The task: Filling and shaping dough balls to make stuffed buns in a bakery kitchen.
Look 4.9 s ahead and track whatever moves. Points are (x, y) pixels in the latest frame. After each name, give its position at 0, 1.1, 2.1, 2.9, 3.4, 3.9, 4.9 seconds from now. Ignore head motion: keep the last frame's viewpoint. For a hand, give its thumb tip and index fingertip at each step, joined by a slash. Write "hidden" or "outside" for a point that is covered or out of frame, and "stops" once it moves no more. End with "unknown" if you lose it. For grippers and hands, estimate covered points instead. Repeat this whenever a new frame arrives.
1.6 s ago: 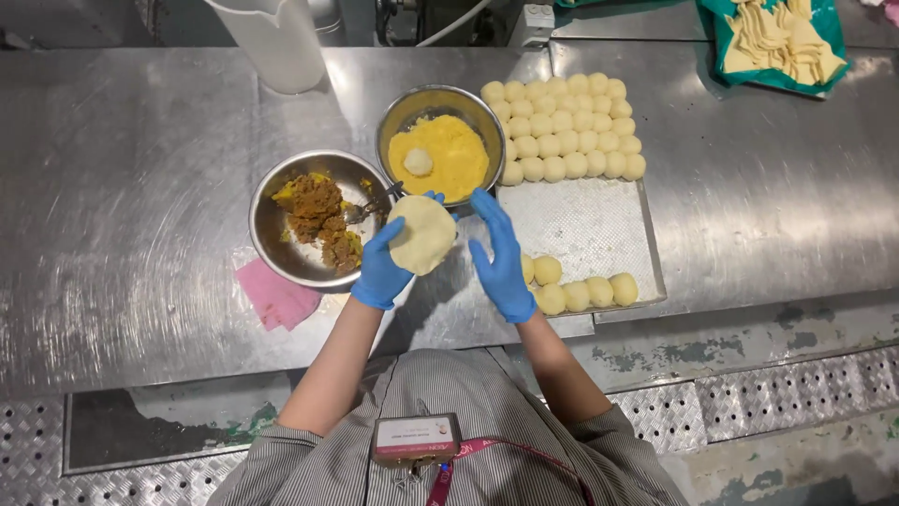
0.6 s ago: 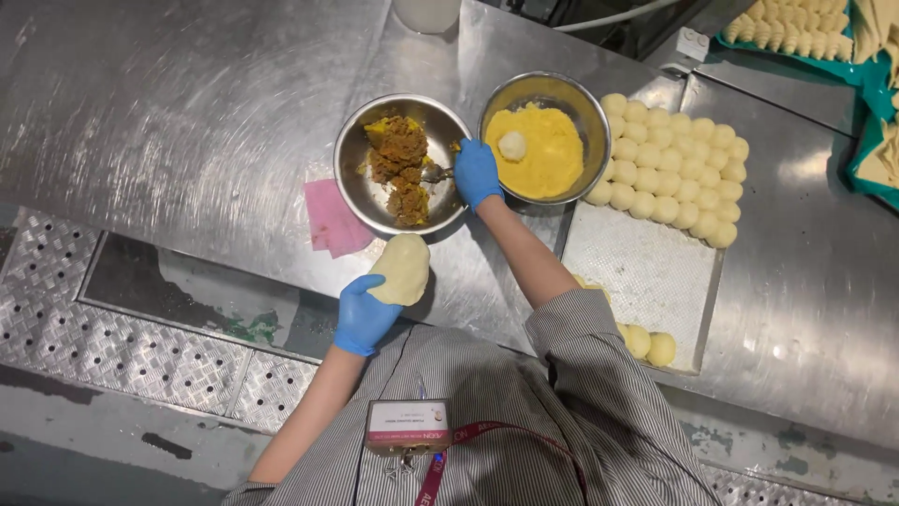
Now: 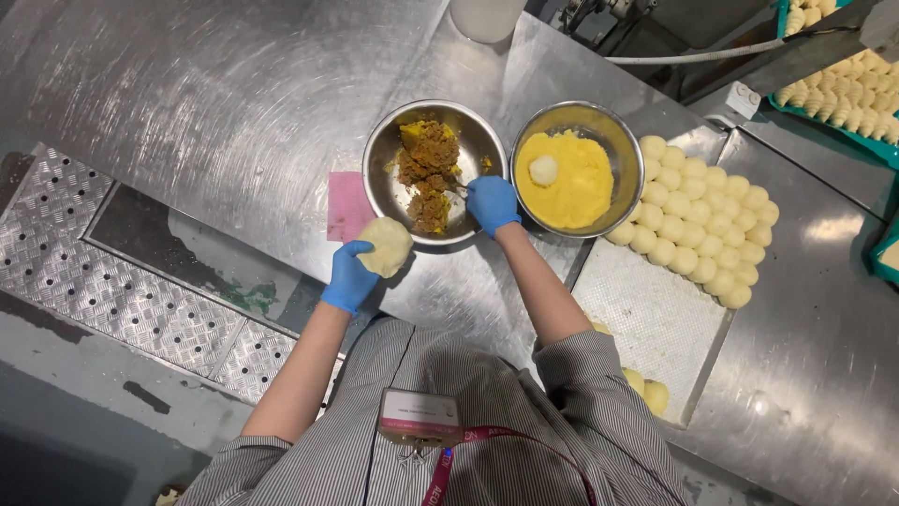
pale round dough piece: (385, 246) (400, 210) (366, 203) (412, 189) (410, 197) (489, 228) (565, 287)
metal spoon: (459, 187) (455, 199) (454, 223) (438, 198) (466, 216) (513, 215) (513, 215)
left hand: (368, 246)/(386, 232) (378, 207)/(399, 190) (340, 203)/(359, 180) (388, 187)/(408, 164) (407, 195)/(408, 171) (488, 223)/(499, 193) (567, 288)/(598, 253)
right hand: (473, 192)/(473, 195) (465, 210)/(463, 198) (457, 238)/(455, 231) (460, 228)/(461, 208) (474, 224)/(483, 206) (520, 248)/(529, 232) (574, 293)/(579, 276)

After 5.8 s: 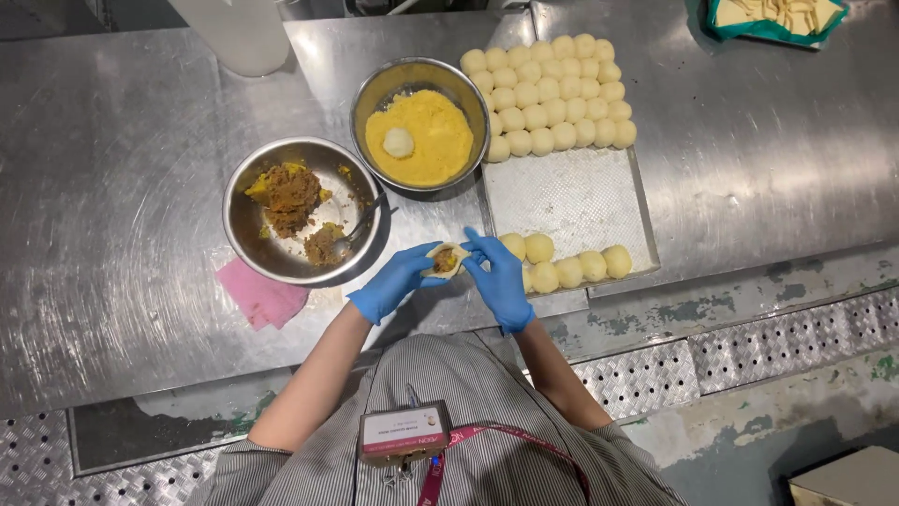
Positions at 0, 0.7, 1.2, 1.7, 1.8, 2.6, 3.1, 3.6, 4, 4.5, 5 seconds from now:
pale round dough piece: (445, 260) (462, 248) (463, 260) (477, 253) (477, 253) (461, 260) (462, 258) (450, 263) (454, 256) (449, 257) (452, 237)
left hand: (431, 259)/(447, 246) (442, 243)/(445, 239) (459, 252)/(460, 244) (475, 261)/(479, 233) (474, 260)/(478, 221) (458, 229)/(484, 228) (456, 225)/(483, 226) (456, 226)/(473, 245) (445, 219)/(463, 238) (444, 218)/(462, 236) (435, 206)/(458, 212)
right hand: (463, 260)/(466, 231) (481, 251)/(489, 223) (472, 265)/(470, 254) (486, 256)/(491, 241) (487, 258)/(490, 248) (467, 266)/(467, 240) (460, 267)/(462, 239) (465, 265)/(458, 245) (463, 264)/(453, 237) (453, 269)/(448, 238) (462, 240)/(461, 226)

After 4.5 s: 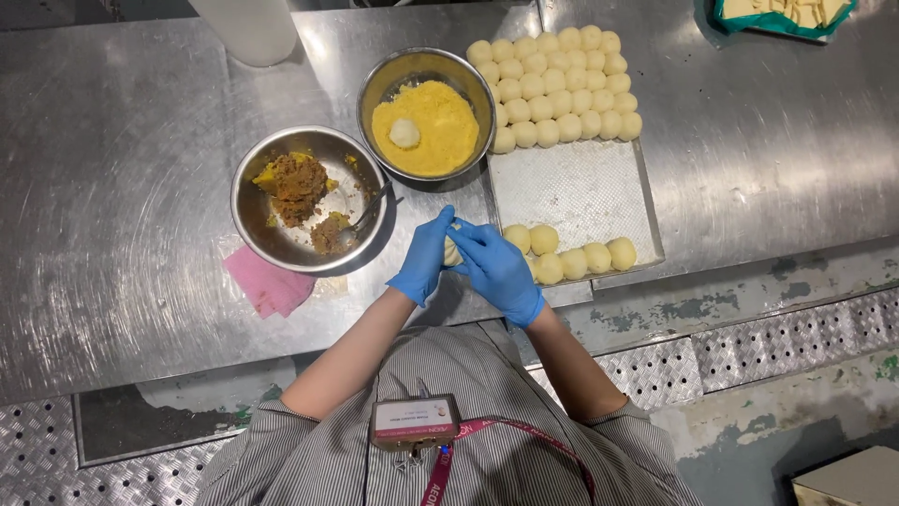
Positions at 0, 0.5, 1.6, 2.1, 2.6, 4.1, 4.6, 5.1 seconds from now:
pale round dough piece: (452, 249) (455, 228) (458, 208) (502, 211) (483, 235) (415, 154) stops
pale round dough piece: (629, 125) (629, 125) (629, 125) (629, 125) (629, 125) (615, 157) (628, 164) (707, 244)
left hand: (447, 209)/(465, 228) (437, 197)/(461, 204) (427, 192)/(460, 177) (474, 195)/(512, 186) (468, 216)/(496, 208) (452, 256)/(447, 234) (425, 262)/(423, 246) (480, 242)/(474, 244)
right hand: (456, 260)/(450, 228) (464, 231)/(464, 217) (456, 267)/(475, 220) (484, 281)/(510, 236) (494, 266)/(489, 248) (615, 162)/(624, 143) (630, 164)/(637, 157) (707, 251)/(746, 250)

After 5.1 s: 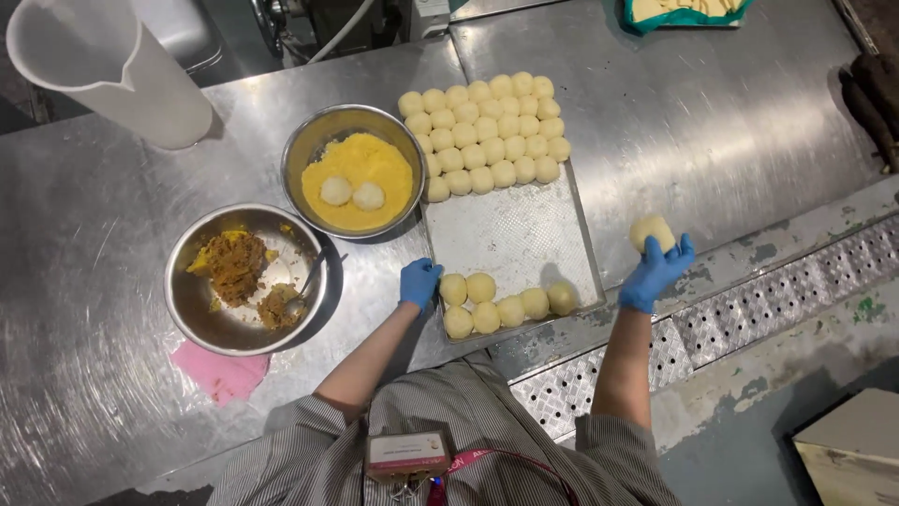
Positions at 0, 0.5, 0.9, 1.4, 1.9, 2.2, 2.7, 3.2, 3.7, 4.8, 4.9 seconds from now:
pale round dough piece: (650, 233) (485, 271) (372, 306) (365, 307) (373, 308) (370, 299) (370, 295) (367, 291) (374, 285) (380, 302) (380, 297)
left hand: (440, 266)/(435, 268) (447, 249)/(448, 243) (370, 304)/(364, 298) (380, 333)/(375, 301) (369, 316)/(367, 287) (373, 321)/(365, 286) (365, 314)/(361, 272) (372, 333)/(366, 292) (377, 346)/(373, 313) (381, 315)/(368, 283) (384, 324)/(368, 294)
right hand: (651, 241)/(686, 234) (490, 280)/(504, 251) (383, 305)/(388, 288) (385, 342)/(375, 315) (393, 316)/(383, 298) (390, 316)/(371, 291) (393, 305)/(368, 272) (403, 329)/(380, 294) (400, 346)/(383, 306) (381, 317)/(374, 283) (385, 318)/(382, 282)

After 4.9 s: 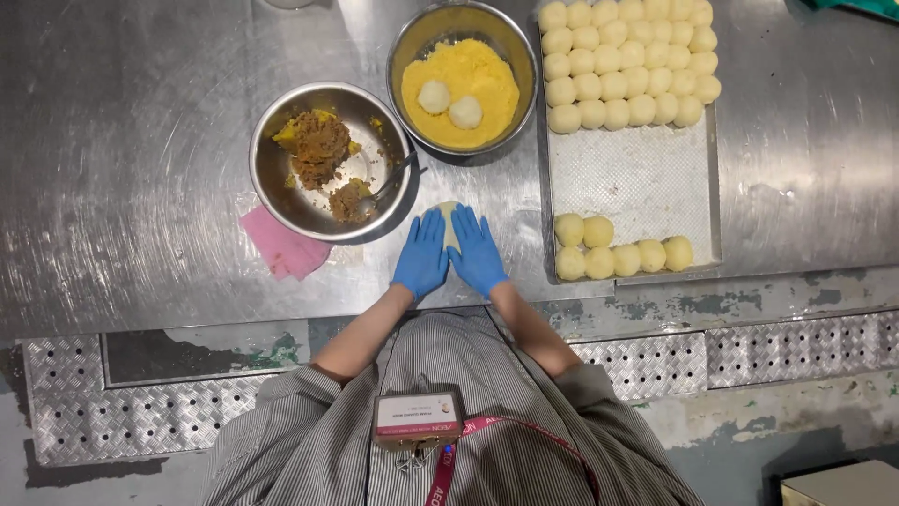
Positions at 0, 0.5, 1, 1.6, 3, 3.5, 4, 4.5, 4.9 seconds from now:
metal spoon: (385, 187) (385, 187) (385, 187) (385, 187) (385, 187) (385, 187) (371, 179) (365, 200) (353, 199)
pale round dough piece: (448, 226) (444, 213) (453, 221) (461, 243) (442, 185) (419, 238) (368, 269) (338, 262) (346, 263)
left hand: (445, 255)/(438, 220) (436, 279)/(439, 246) (445, 202)/(444, 193) (447, 226)/(435, 214) (422, 172)/(418, 161) (425, 244)/(437, 211) (348, 276)/(365, 250) (322, 265)/(330, 244) (326, 266)/(336, 247)
right hand: (448, 249)/(455, 212) (448, 269)/(458, 235) (447, 274)/(459, 237) (459, 235)/(465, 223) (464, 158)/(452, 154) (393, 232)/(406, 213) (379, 170)/(377, 156) (383, 204)/(388, 204) (370, 207)/(371, 206)

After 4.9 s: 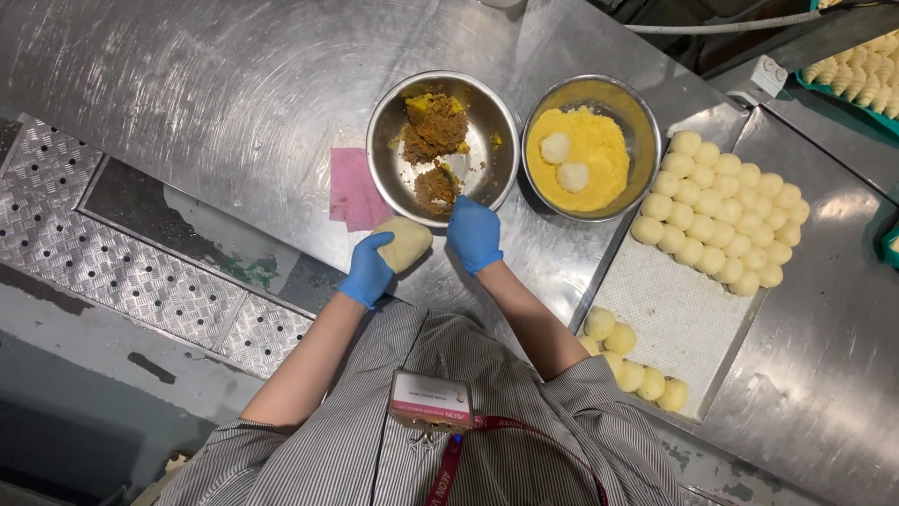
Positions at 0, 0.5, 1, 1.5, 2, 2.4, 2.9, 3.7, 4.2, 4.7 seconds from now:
metal spoon: (448, 195) (439, 200) (441, 201) (447, 206) (438, 175) (435, 174) (474, 179) (496, 188) stops
pale round dough piece: (403, 243) (396, 244) (402, 239) (392, 241) (436, 168) (431, 166) (391, 180) (450, 215) (489, 227) (502, 246)
left hand: (388, 236)/(402, 224) (380, 236)/(392, 220) (384, 234)/(400, 219) (373, 236)/(394, 218) (407, 160)/(428, 142) (402, 161)/(418, 132) (387, 180)/(379, 146) (453, 220)/(454, 166) (495, 234)/(503, 183) (508, 241)/(529, 201)
right hand: (459, 211)/(459, 211) (441, 219)/(443, 216) (447, 224)/(444, 210) (461, 212)/(456, 207) (468, 223)/(456, 194) (462, 225)/(454, 192) (488, 193)/(491, 187) (487, 226)/(493, 213) (509, 236)/(517, 220) (523, 244)/(531, 219)

